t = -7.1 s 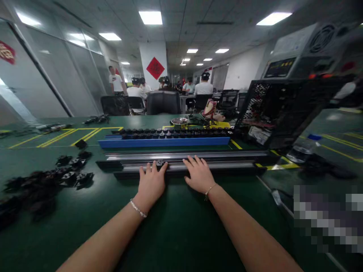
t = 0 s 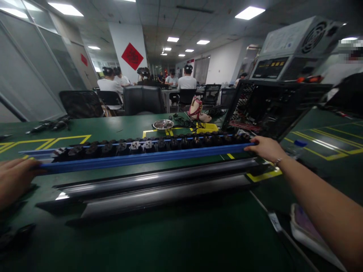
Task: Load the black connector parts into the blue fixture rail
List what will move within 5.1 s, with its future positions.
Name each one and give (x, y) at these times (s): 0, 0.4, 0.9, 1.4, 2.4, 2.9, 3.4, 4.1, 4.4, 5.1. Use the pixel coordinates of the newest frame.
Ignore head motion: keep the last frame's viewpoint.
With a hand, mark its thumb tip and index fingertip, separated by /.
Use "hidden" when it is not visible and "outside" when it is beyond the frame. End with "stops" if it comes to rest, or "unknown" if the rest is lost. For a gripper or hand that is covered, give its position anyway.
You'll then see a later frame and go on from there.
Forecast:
long blue fixture rail: (154, 156) (163, 197) (180, 209) (189, 207) (188, 186) (183, 190) (184, 187) stops
black socket connector: (121, 147) (121, 147) (121, 147) (121, 147) (121, 147) (116, 185) (115, 182) (108, 184) (102, 185) (92, 187)
right hand: (245, 148)/(249, 144) (295, 179)/(301, 177) (300, 190)/(302, 186) (295, 191)/(297, 186) (269, 158)/(272, 150) (176, 185)/(174, 172) stops

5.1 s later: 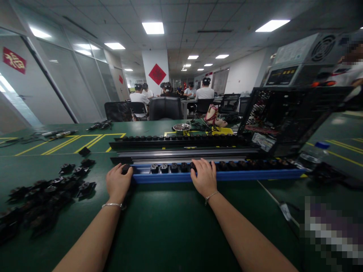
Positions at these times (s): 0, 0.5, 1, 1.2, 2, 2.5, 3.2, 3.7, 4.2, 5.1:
black socket connector: (126, 169) (123, 169) (118, 170) (117, 170) (115, 169) (114, 169) (113, 169) (113, 169) hidden hidden
left hand: (130, 168)/(126, 166) (129, 168)/(124, 167) (124, 168)/(121, 168) (123, 168)/(121, 170) (121, 168)/(119, 171) stops

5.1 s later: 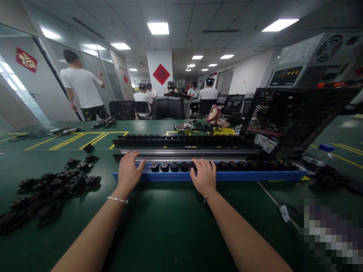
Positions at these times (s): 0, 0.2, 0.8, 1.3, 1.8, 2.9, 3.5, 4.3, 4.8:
black socket connector: (155, 167) (155, 167) (152, 167) (147, 167) (140, 167) (129, 166) (126, 167) (117, 167) (112, 167)
left hand: (142, 160)/(137, 153) (160, 166)/(156, 159) (156, 167)/(152, 161) (150, 166)/(147, 162) (143, 166)/(140, 162) (132, 165)/(129, 163) (131, 166)/(123, 166) (123, 166)/(116, 166) (118, 166)/(113, 167)

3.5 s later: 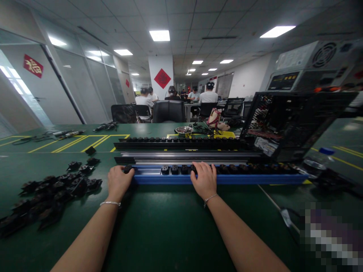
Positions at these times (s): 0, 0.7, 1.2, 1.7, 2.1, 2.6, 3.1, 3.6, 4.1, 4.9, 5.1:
black socket connector: (127, 169) (118, 170) (113, 170) (104, 170) (95, 174) (91, 175) (105, 173) stops
left hand: (132, 169)/(124, 168) (124, 169)/(117, 169) (119, 168)/(114, 169) (110, 169)/(101, 170) (102, 172)/(93, 174) (98, 174)/(86, 176) (100, 168)/(89, 168) (163, 174)/(161, 165) (167, 171)/(163, 165) (164, 171)/(162, 165) (164, 171)/(162, 165)

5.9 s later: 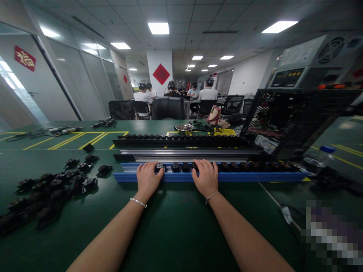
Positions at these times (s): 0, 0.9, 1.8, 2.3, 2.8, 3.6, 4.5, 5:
black socket connector: (160, 167) (160, 167) (159, 168) (156, 166) (152, 167) (145, 167) (139, 167) (134, 167)
left hand: (162, 168)/(160, 163) (162, 167)/(160, 164) (162, 167)/(158, 163) (160, 167)/(157, 163) (155, 167)/(153, 163) (148, 166)/(146, 163) (142, 166)/(140, 163) (137, 166)/(135, 164)

